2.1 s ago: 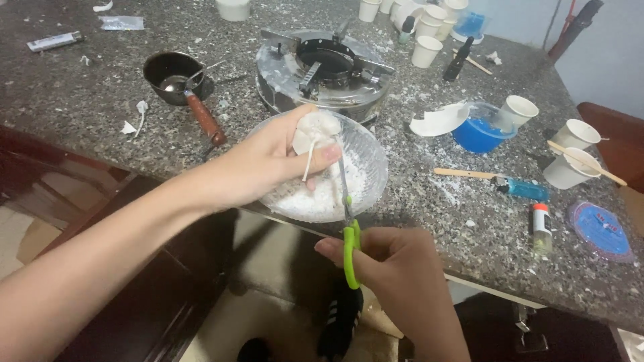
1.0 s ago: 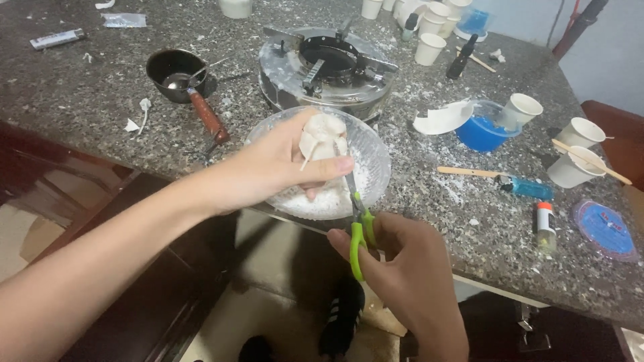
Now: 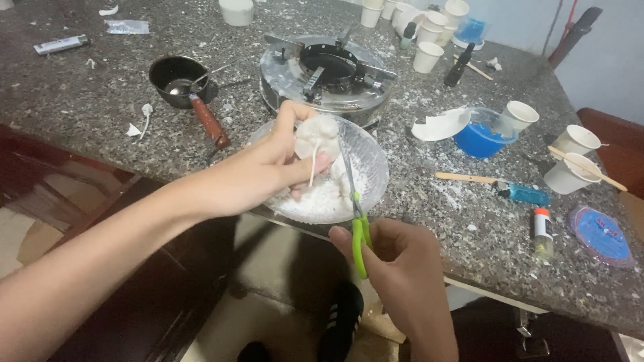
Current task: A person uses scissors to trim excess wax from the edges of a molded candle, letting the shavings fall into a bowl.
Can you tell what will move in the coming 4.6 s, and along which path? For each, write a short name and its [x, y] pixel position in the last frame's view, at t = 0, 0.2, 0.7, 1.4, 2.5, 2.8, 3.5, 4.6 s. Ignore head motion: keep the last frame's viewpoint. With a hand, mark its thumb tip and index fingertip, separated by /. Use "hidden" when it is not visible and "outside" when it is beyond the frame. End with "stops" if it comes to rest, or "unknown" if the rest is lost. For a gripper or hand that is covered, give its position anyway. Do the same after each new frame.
white molded candle with wick: [317, 139] [318, 142] [318, 145] [320, 145] [319, 139] [323, 146] [321, 154] [320, 141]
green-handled scissors: [358, 213] [354, 219] [352, 226] [350, 224] [361, 222] [355, 226] [352, 227] [351, 223]
left hand: [328, 160]/[318, 141] [331, 160]/[320, 149] [326, 148]/[312, 163] [323, 150]/[340, 154] [319, 160]/[335, 156] [318, 159]/[321, 176] [315, 165]/[292, 191] [311, 154]/[319, 164]
right hand: [330, 231]/[370, 272] [329, 240]/[379, 274] [333, 250]/[361, 283] [335, 248]/[355, 280] [342, 242]/[365, 277] [337, 248]/[355, 282] [334, 249]/[363, 286] [337, 250]/[368, 283]

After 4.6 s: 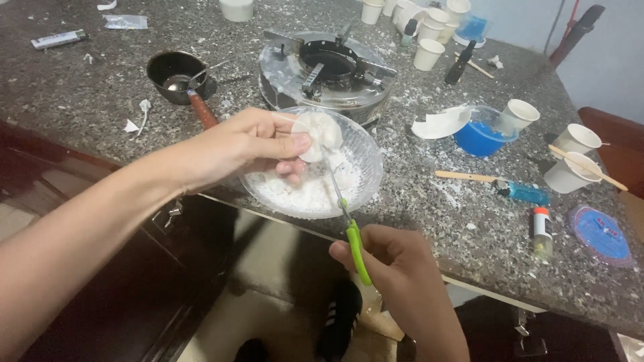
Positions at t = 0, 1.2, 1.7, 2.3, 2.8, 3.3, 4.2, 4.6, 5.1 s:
white molded candle with wick: [317, 135] [323, 137] [327, 132] [326, 120] [328, 129] [329, 139] stops
left hand: [308, 148]/[316, 158] [319, 152]/[326, 164] [320, 146]/[319, 157] [319, 131]/[305, 154] [320, 116]/[304, 153] [323, 129]/[294, 160] [321, 127]/[284, 156] [320, 124]/[292, 155] [321, 121]/[301, 154]
right hand: [334, 245]/[365, 278] [331, 242]/[362, 278] [334, 241]/[367, 278] [338, 238]/[358, 284] [339, 247]/[356, 286] [349, 250]/[353, 284] [345, 245]/[363, 281] [353, 246]/[368, 282] [351, 244]/[367, 282]

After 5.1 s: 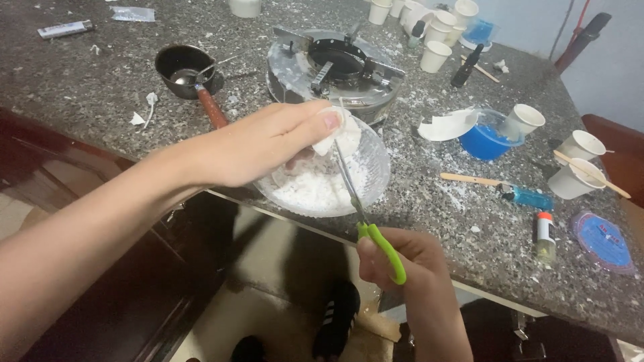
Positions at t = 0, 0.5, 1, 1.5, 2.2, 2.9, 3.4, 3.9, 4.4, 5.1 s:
white molded candle with wick: [340, 134] [343, 125] [337, 137] [337, 137] [335, 135] [331, 127] [336, 137] [332, 130] [327, 106] [320, 128]
left hand: [334, 118]/[312, 151] [336, 112]/[350, 124] [331, 121]/[307, 150] [330, 122]/[307, 152] [327, 122]/[316, 137] [326, 114]/[312, 156] [329, 123]/[302, 151] [325, 114]/[318, 153] [324, 120]/[337, 114] [329, 149]/[338, 147]
right hand: [359, 242]/[374, 280] [352, 240]/[372, 272] [344, 240]/[367, 283] [345, 237]/[373, 278] [352, 234]/[372, 274] [344, 244]/[366, 283] [347, 239]/[372, 277] [344, 243]/[378, 277] [339, 228]/[361, 271] [336, 227]/[361, 268]

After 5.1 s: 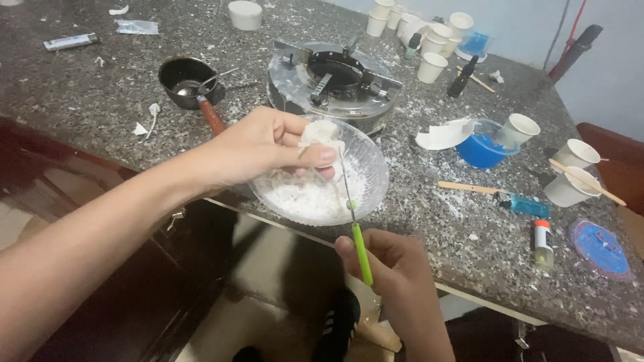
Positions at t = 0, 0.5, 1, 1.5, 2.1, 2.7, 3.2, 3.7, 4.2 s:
white molded candle with wick: [321, 141] [315, 133] [321, 142] [322, 159] [322, 159] [320, 149] [315, 155] stops
green-handled scissors: [354, 219] [354, 218] [363, 224] [362, 229] [363, 233] [361, 227] [356, 227] [355, 234] [355, 228]
left hand: [330, 161]/[339, 159] [327, 148]/[334, 149] [330, 164]/[342, 159] [328, 183]/[341, 179] [327, 183]/[342, 173] [327, 177]/[343, 162] [324, 180]/[341, 167] [326, 187]/[341, 176] [323, 185]/[340, 170]
right hand: [337, 237]/[361, 278] [337, 241]/[359, 279] [346, 243]/[376, 282] [351, 251]/[370, 286] [345, 258]/[371, 290] [349, 254]/[362, 285] [337, 251]/[362, 289] [334, 260]/[378, 289] [336, 253]/[364, 283]

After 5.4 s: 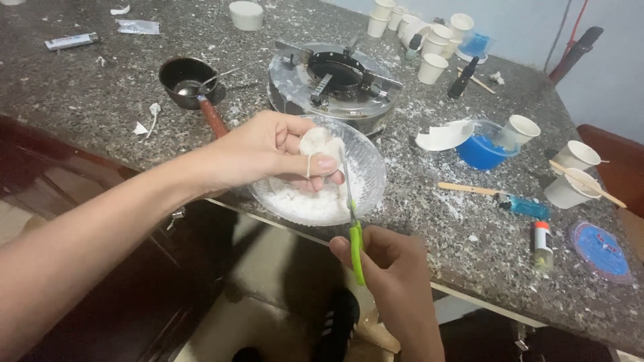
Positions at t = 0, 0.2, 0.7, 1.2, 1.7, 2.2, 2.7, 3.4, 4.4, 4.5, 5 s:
white molded candle with wick: [321, 147] [319, 146] [318, 136] [327, 155] [327, 147] [320, 147] [321, 149] [312, 151] [313, 156] [310, 156] [304, 148]
left hand: [333, 170]/[339, 167] [335, 170]/[340, 163] [327, 149]/[341, 130] [328, 171]/[342, 123] [331, 174]/[347, 126] [334, 170]/[342, 129] [332, 181]/[351, 121] [335, 177]/[329, 151] [336, 188]/[326, 159] [335, 188]/[327, 161] [333, 176]/[322, 147]
right hand: [331, 238]/[360, 276] [333, 237]/[361, 274] [343, 233]/[363, 267] [329, 237]/[382, 267] [331, 246]/[390, 275] [331, 240]/[392, 272] [327, 251]/[389, 278] [329, 243]/[389, 273] [332, 254]/[392, 278] [330, 254]/[391, 280] [336, 251]/[393, 276]

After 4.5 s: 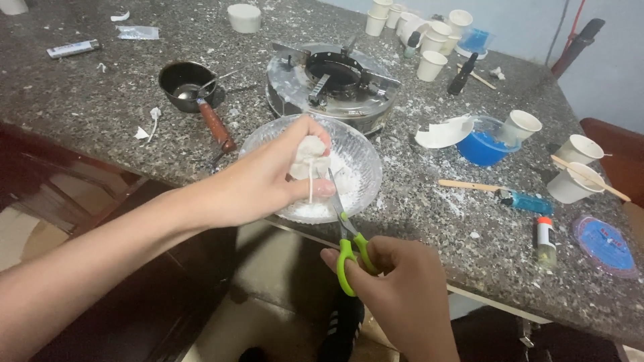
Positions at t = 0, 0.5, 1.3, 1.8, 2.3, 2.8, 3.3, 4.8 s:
white molded candle with wick: [309, 158] [303, 150] [308, 151] [312, 162] [310, 160] [318, 167] [320, 172] [318, 167]
green-handled scissors: [347, 228] [348, 223] [350, 214] [347, 218] [345, 218] [348, 218] [350, 222] [344, 221]
left hand: [335, 189]/[326, 162] [332, 177]/[321, 149] [334, 172]/[325, 152] [334, 196]/[327, 155] [332, 190]/[322, 166] [344, 199]/[340, 167] [343, 200]/[338, 176] [347, 196]/[329, 195]
right hand: [331, 256]/[392, 280] [337, 252]/[394, 277] [334, 240]/[368, 267] [339, 254]/[385, 274] [345, 251]/[387, 278] [339, 253]/[385, 277] stops

